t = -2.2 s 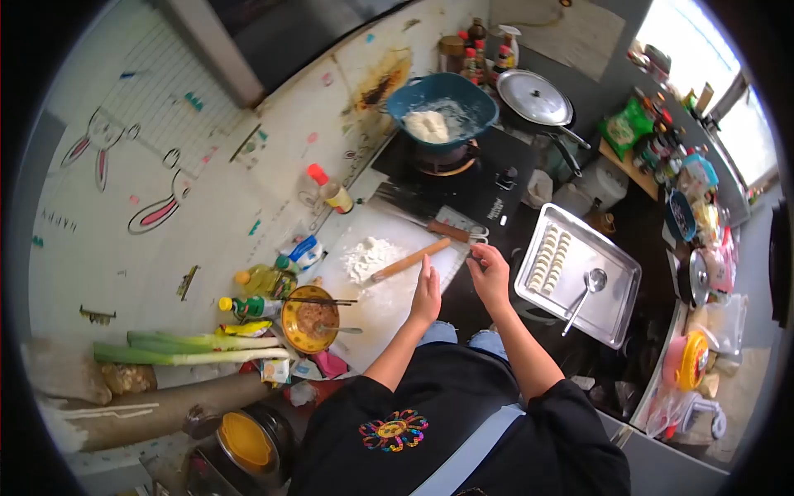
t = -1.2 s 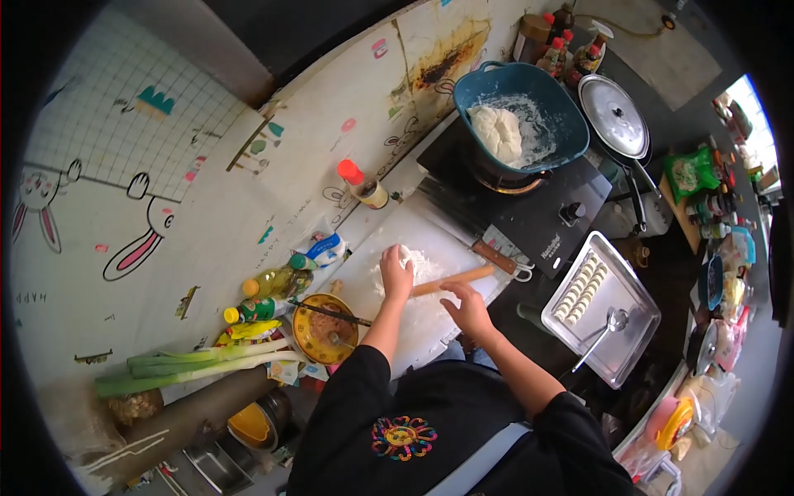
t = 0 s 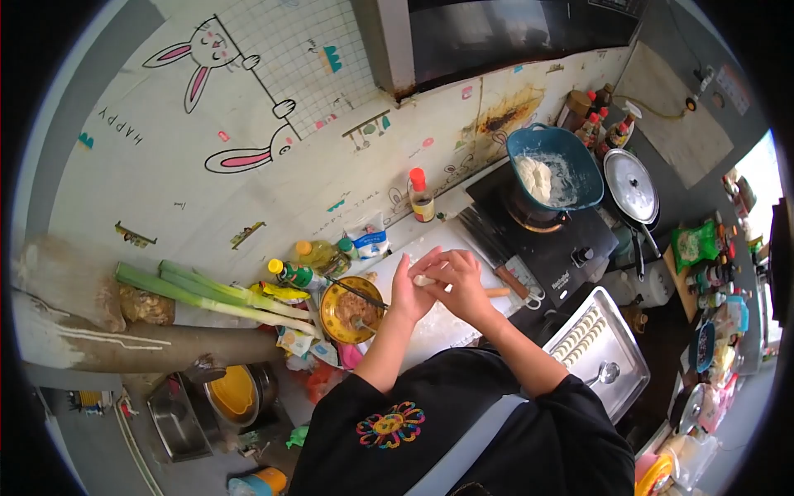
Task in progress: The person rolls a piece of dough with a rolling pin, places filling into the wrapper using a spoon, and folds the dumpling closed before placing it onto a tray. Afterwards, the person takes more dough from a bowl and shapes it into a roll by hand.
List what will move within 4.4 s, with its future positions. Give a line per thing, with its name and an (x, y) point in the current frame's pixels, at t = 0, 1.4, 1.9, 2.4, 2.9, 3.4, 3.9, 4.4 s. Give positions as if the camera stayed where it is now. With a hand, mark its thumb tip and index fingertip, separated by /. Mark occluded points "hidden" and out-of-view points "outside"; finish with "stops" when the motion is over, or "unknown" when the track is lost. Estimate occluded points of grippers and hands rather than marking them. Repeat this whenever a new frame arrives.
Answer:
left hand: (409, 253)/(438, 249) (374, 261)/(404, 223) unknown
right hand: (431, 289)/(429, 275) (404, 297)/(401, 235) (411, 292)/(396, 223) (394, 350)/(384, 261) (399, 308)/(386, 226) (386, 350)/(367, 256) (397, 344)/(381, 265) (394, 339)/(368, 255)

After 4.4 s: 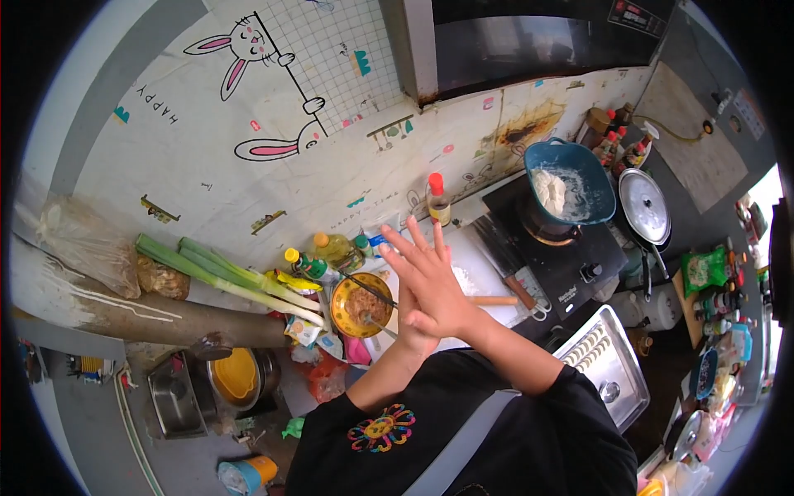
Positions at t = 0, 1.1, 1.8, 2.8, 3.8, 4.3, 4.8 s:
small piece of dough: hidden (402, 298) (437, 277) (459, 315) stops
left hand: (388, 274)/(424, 244) (345, 261)/(378, 224) (433, 278)/(434, 273) (458, 315)/(455, 309) (457, 327)/(457, 302) (451, 329)/(449, 304) unknown
right hand: (398, 324)/(382, 245) (409, 303)/(403, 284) (440, 278)/(440, 274) (489, 312)/(492, 302) (488, 329)/(493, 318) (474, 327)/(485, 306) (475, 307)/(489, 287)

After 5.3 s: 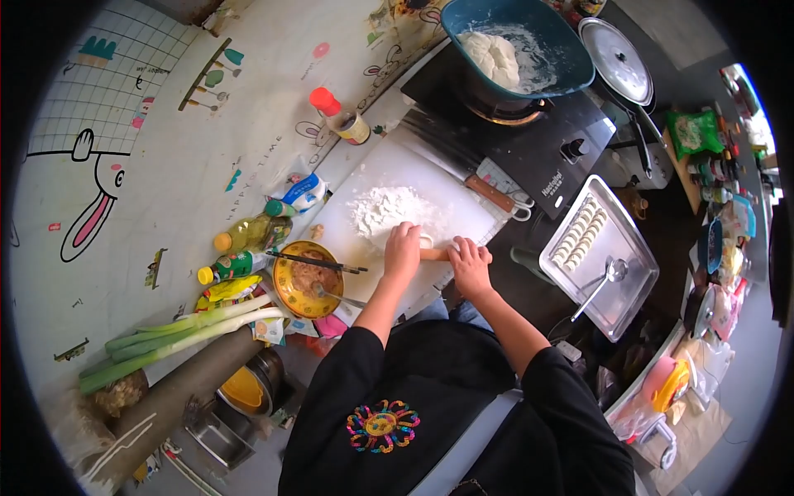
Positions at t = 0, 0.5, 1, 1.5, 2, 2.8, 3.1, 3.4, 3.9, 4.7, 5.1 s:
wooden rolling pin: (439, 254) (438, 264) (436, 249) (433, 233) (436, 252) (442, 260) (436, 243) (430, 228) (439, 247) (447, 260) (441, 239)
left hand: (417, 239)/(419, 227) (415, 244)/(409, 232) (419, 251)/(403, 226) unknown
right hand: (455, 262)/(450, 247) (457, 270)/(451, 257) (442, 258)/(450, 228) (438, 228)/(449, 200) (448, 260)/(449, 239) (460, 264)/(453, 250) (446, 244)/(449, 218) (438, 221)/(446, 192) (443, 254)/(453, 234) (459, 266)/(460, 250) (452, 242)/(457, 222)

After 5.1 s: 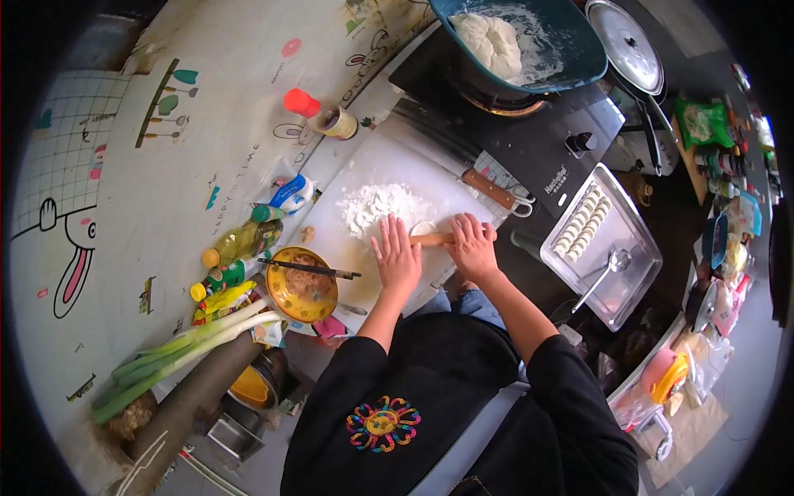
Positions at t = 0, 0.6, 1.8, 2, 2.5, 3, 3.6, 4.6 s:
wooden rolling pin: (437, 239) (435, 229) (435, 269) (437, 272) (442, 286) (448, 286) (434, 247) (441, 268)
small piece of dough: (424, 229) hidden (414, 257) (416, 259) (421, 256) (422, 247) stops
left hand: (417, 245)/(398, 219) (415, 223)/(396, 195) (403, 256)/(397, 243) (411, 262)/(406, 248) (413, 255)/(410, 252) (412, 264)/(418, 255) (409, 246)/(388, 221) (424, 261)/(427, 246)
right hand: (448, 243)/(453, 222) (441, 228)/(453, 207) (451, 271)/(447, 260) (454, 272)/(449, 262) (457, 284)/(451, 276) (463, 286)/(457, 274) (441, 247)/(452, 220) (458, 275)/(455, 261)

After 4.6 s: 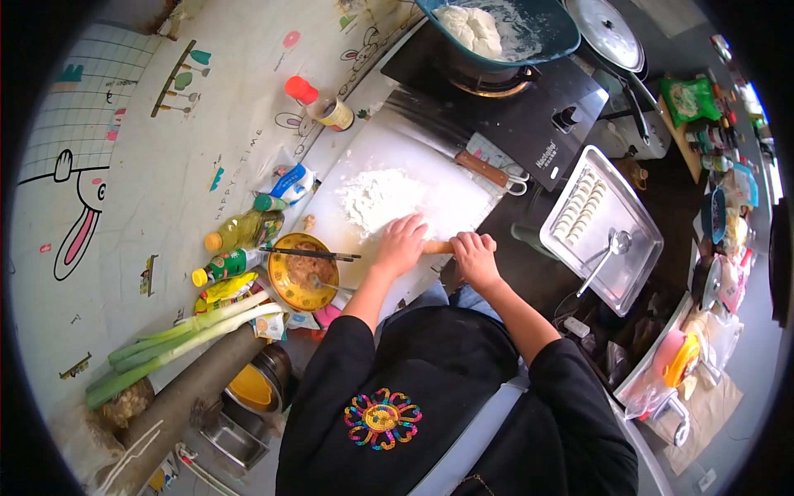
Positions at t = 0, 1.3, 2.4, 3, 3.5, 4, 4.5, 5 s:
wooden rolling pin: (440, 247) (448, 210) (426, 227) (434, 186) (430, 189) (430, 189) (427, 195) (430, 212)
small piece of dough: (426, 231) (426, 231) (426, 231) (417, 226) (415, 215) (417, 218) (420, 237) (418, 228)
left hand: (423, 241)/(425, 226) (415, 202)/(395, 175) (412, 252)/(401, 223) (418, 242)/(417, 239) (401, 215)/(404, 213) (410, 214)/(409, 209) (415, 230)/(418, 225) (398, 245)/(381, 219)
right hand: (458, 253)/(454, 239) (462, 239)/(468, 225) (456, 242)/(448, 218) (459, 210)/(457, 189) (432, 224)/(432, 192) (418, 205)/(418, 204) (441, 206)/(438, 190) (456, 218)/(448, 205)

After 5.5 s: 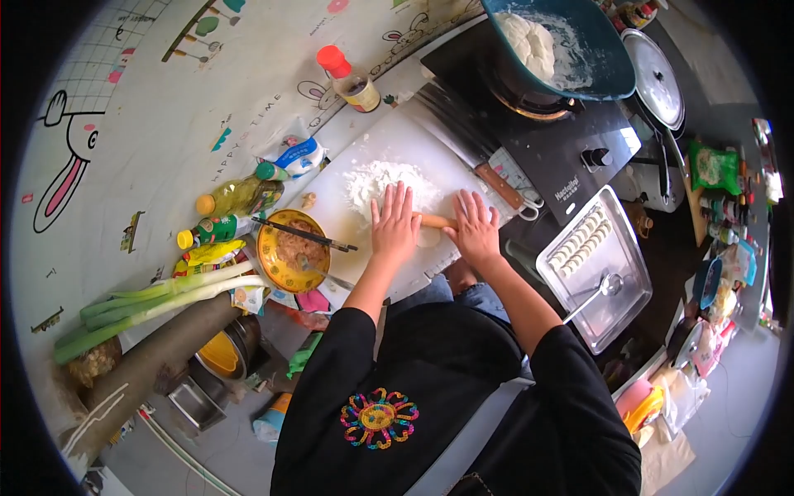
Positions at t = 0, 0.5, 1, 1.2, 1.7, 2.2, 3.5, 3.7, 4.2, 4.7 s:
wooden rolling pin: (438, 222) (428, 242) (430, 212) (426, 197) stops
small piece of dough: (428, 234) (428, 234) (428, 234) (428, 234) (427, 233) (432, 240) (273, 327) (268, 322) stops
metal spoon: (326, 275) (326, 275) (326, 275) (326, 275) (326, 275) (326, 275) (308, 275) (301, 277) (304, 273) (306, 284)
left hand: (417, 218)/(407, 189) (410, 259)/(398, 228) (410, 246)/(401, 217) (415, 246)/(414, 229) (416, 226)/(414, 224) (422, 235)/(419, 229) (286, 307)/(288, 296) (279, 302)/(282, 292) stops
right hand: (445, 230)/(457, 198) (445, 263)/(448, 231) (451, 218)/(450, 201) (445, 201)/(445, 186) (463, 229)/(464, 201) (438, 255)/(447, 226) (335, 290)/(318, 271) (329, 294)/(307, 274) (328, 290)/(310, 270) (331, 301)/(315, 282)

